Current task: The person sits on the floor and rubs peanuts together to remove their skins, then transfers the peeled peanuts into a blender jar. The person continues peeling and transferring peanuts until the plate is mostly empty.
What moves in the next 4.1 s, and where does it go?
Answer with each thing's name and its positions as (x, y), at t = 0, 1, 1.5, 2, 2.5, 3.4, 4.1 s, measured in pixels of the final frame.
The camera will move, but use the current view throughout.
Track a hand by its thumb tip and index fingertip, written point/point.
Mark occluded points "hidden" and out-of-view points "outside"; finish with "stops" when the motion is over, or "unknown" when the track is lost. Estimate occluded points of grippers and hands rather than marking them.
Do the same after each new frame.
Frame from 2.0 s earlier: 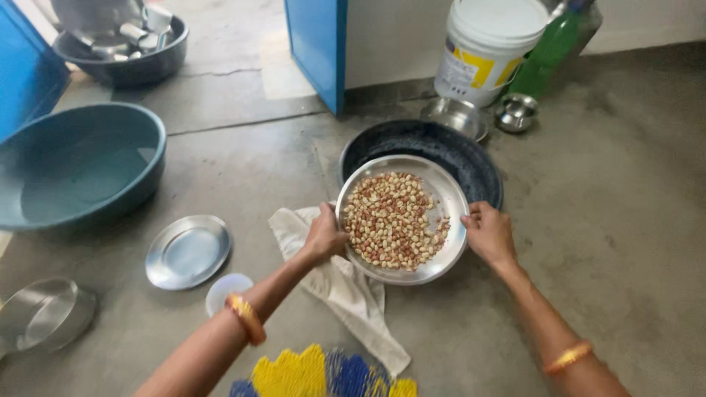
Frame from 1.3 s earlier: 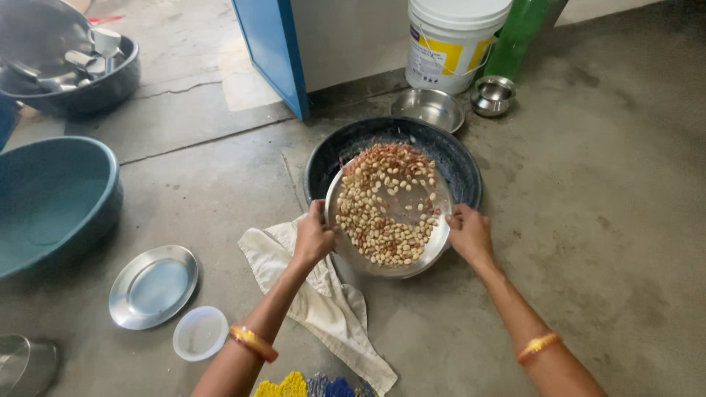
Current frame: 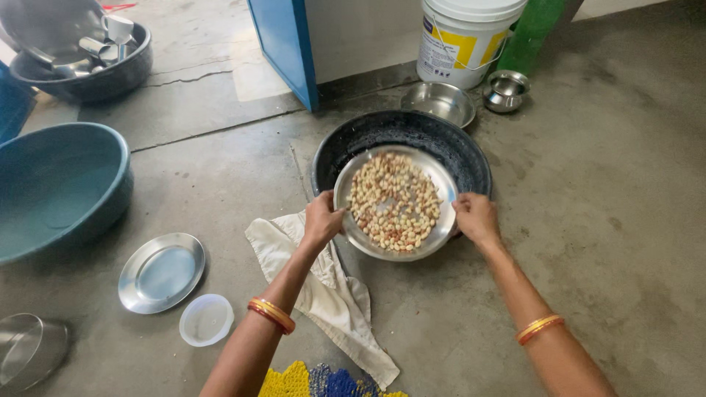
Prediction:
large round steel plate: (395, 203) (394, 188) (397, 188) (378, 222) (257, 296) outside outside
pile of peanuts: (394, 202) (394, 198) (398, 198) (379, 226) (265, 297) outside outside
left hand: (340, 212)/(339, 199) (338, 199)/(333, 180) (338, 198)/(333, 181) (323, 224)/(321, 217) (190, 322)/(187, 309) outside outside
right hand: (455, 202)/(457, 199) (454, 195)/(457, 191) (457, 200)/(458, 195) (435, 217)/(433, 217) (317, 277)/(319, 275) (192, 375)/(196, 364) outside/(122, 393)

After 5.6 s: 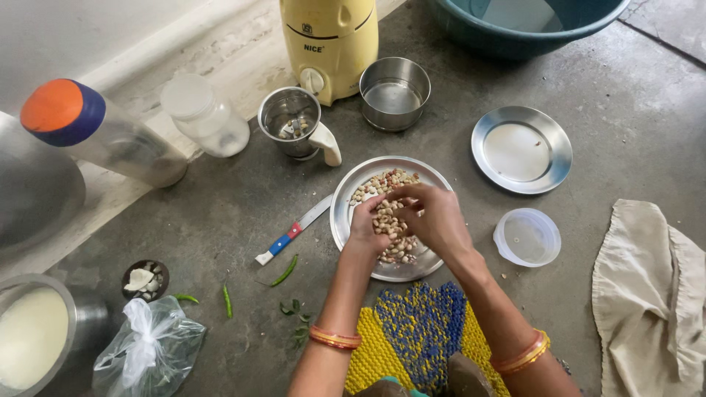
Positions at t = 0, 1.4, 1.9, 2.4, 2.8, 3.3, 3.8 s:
steel blender jar with cream handle: (290, 119) (290, 119) (265, 144) (287, 150) stops
left hand: (382, 196)/(398, 194) (222, 92)/(262, 76) (269, 108)/(316, 104) (375, 188)/(378, 166) (379, 247)/(362, 188) (381, 234)/(382, 198) (374, 189)/(391, 199)
right hand: (403, 213)/(399, 195) (321, 97)/(322, 103) (307, 197)/(298, 174) (409, 187)/(390, 168) (419, 237)/(419, 187) (400, 243)/(396, 197) (397, 213)/(394, 193)

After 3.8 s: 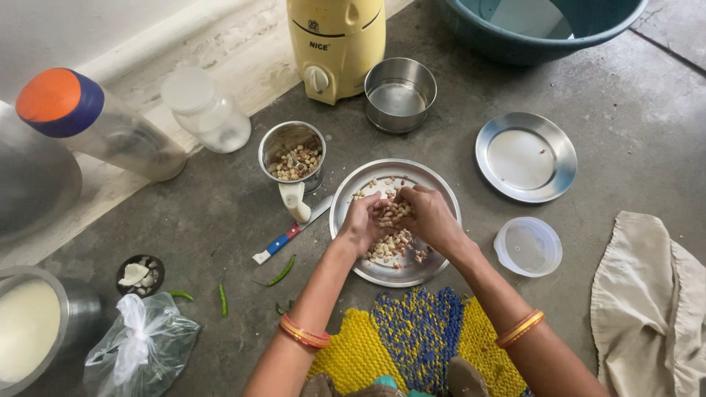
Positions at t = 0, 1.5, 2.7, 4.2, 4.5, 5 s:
pile of peanuts: (390, 221) (387, 235) (393, 231) (386, 243) (383, 242) (393, 235)
left hand: (377, 194)/(394, 205) (269, 119)/(297, 131) (375, 195)/(373, 192) (363, 235)/(366, 238) (370, 222)/(367, 230) (373, 213)/(368, 222)
right hand: (401, 220)/(398, 200) (422, 191)/(419, 185) (416, 210)/(427, 214) (387, 231)/(397, 227) (389, 224)/(395, 221) (417, 224)/(427, 215)

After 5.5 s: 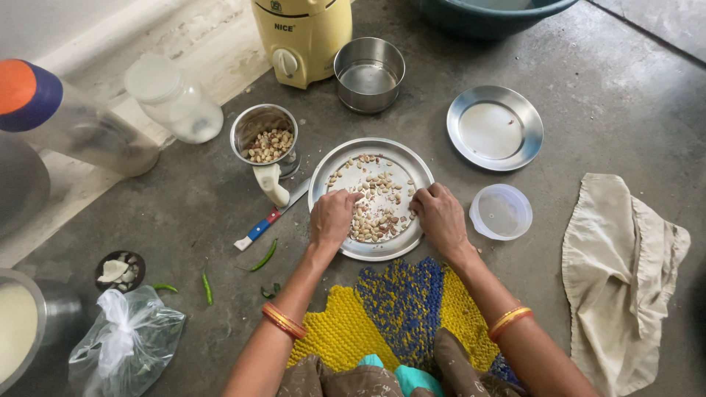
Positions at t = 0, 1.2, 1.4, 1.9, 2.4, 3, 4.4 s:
pile of peanuts: (376, 212) (377, 204) (379, 199) (377, 198) (381, 201) (369, 205) (380, 227)
left hand: (357, 196)/(352, 205) (352, 197)/(365, 188) (381, 225)/(380, 225) (375, 217)/(376, 223) (377, 206)/(368, 204) (351, 172)/(347, 160) (362, 243)/(349, 199)
right hand: (411, 203)/(417, 199) (396, 199)/(404, 195) (394, 196)/(404, 195) (408, 217)/(413, 209) (396, 203)/(407, 209) (380, 161)/(381, 155) (401, 243)/(402, 193)

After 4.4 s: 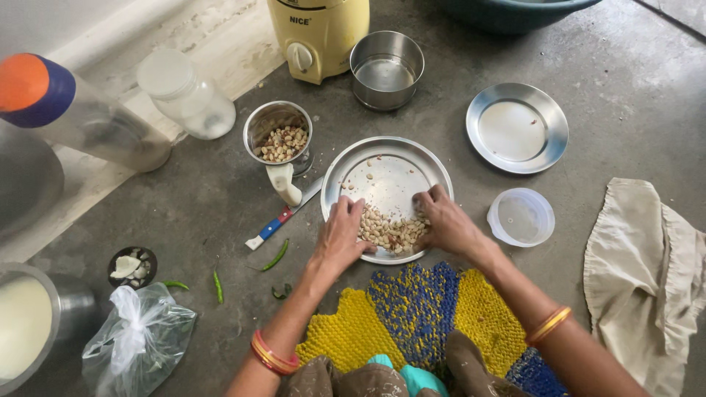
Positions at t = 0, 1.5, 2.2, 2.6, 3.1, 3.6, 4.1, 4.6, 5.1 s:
pile of peanuts: (392, 230) (296, 151) (385, 221) (385, 221) (385, 221) (385, 221) (384, 223) (378, 204) (370, 185)
left hand: (374, 249)/(361, 203) (276, 138)/(295, 125) (315, 138)/(329, 132) (308, 197)/(318, 195) (164, 260)/(161, 251) (239, 242)/(242, 239) (364, 241)/(359, 204) (372, 209)/(365, 181) (357, 194)/(358, 166)
right hand: (413, 249)/(416, 198) (374, 197)/(369, 185) (388, 173)/(386, 164) (339, 211)/(328, 198) (232, 264)/(211, 262) (322, 223)/(305, 217) (414, 246)/(415, 207) (393, 215)/(385, 181) (380, 189)/(372, 162)

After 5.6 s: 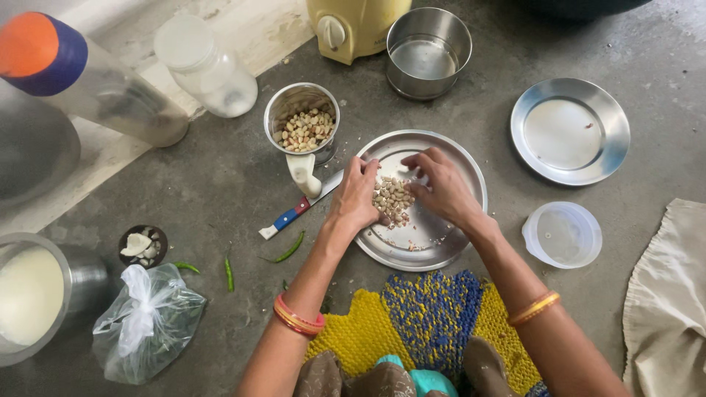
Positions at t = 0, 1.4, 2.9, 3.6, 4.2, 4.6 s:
pile of peanuts: (393, 201) (310, 138) (397, 212) (404, 213) (415, 214) (401, 216)
left hand: (385, 221)/(373, 162) (282, 116)/(316, 115) (378, 191)/(384, 190) (396, 193)/(397, 191) (404, 210)/(404, 205) (387, 188)/(385, 193)
right hand: (408, 191)/(407, 164) (412, 182)/(403, 176) (429, 179)/(432, 167) (435, 197)/(436, 193) (427, 226)/(428, 219) (422, 209)/(425, 203)

